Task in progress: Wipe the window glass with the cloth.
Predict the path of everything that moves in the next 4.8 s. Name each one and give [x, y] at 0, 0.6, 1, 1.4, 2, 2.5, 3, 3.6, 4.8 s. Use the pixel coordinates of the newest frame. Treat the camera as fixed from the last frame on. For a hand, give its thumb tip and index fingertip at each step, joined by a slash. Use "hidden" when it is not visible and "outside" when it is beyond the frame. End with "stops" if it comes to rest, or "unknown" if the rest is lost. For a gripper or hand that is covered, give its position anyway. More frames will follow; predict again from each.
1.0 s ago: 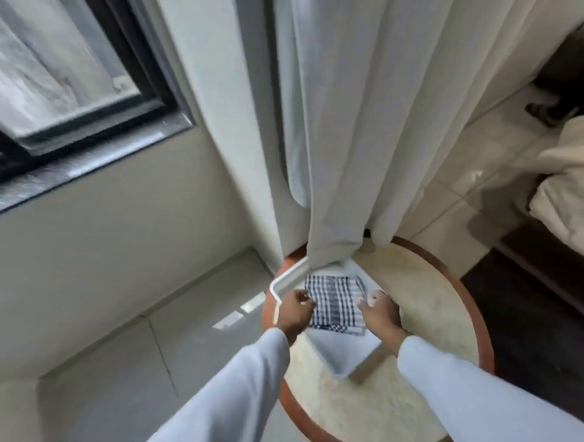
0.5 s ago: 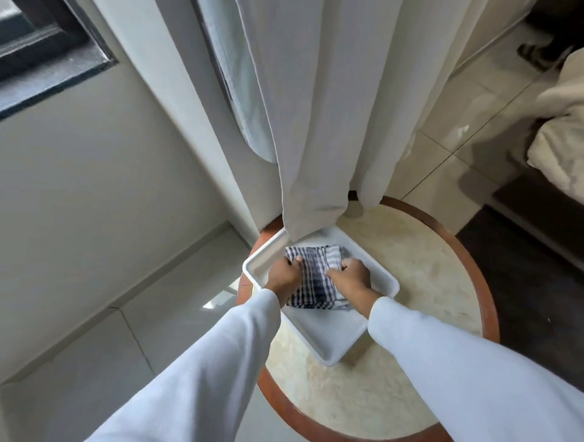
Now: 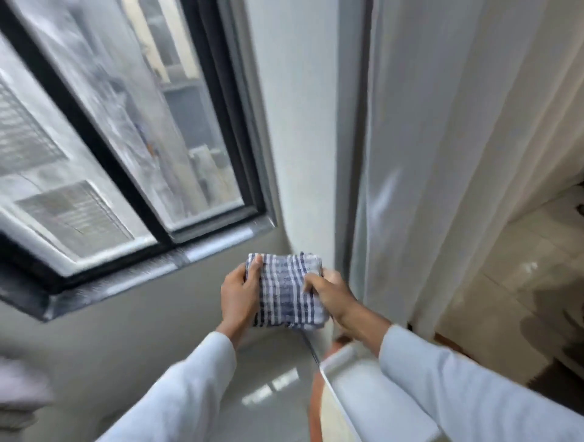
black and white checkered cloth: [287, 291] outside outside outside outside outside outside outside outside
left hand: [257, 258]/[260, 283] outside outside outside outside outside outside outside outside
right hand: [303, 285]/[303, 288] outside outside outside outside outside outside outside outside

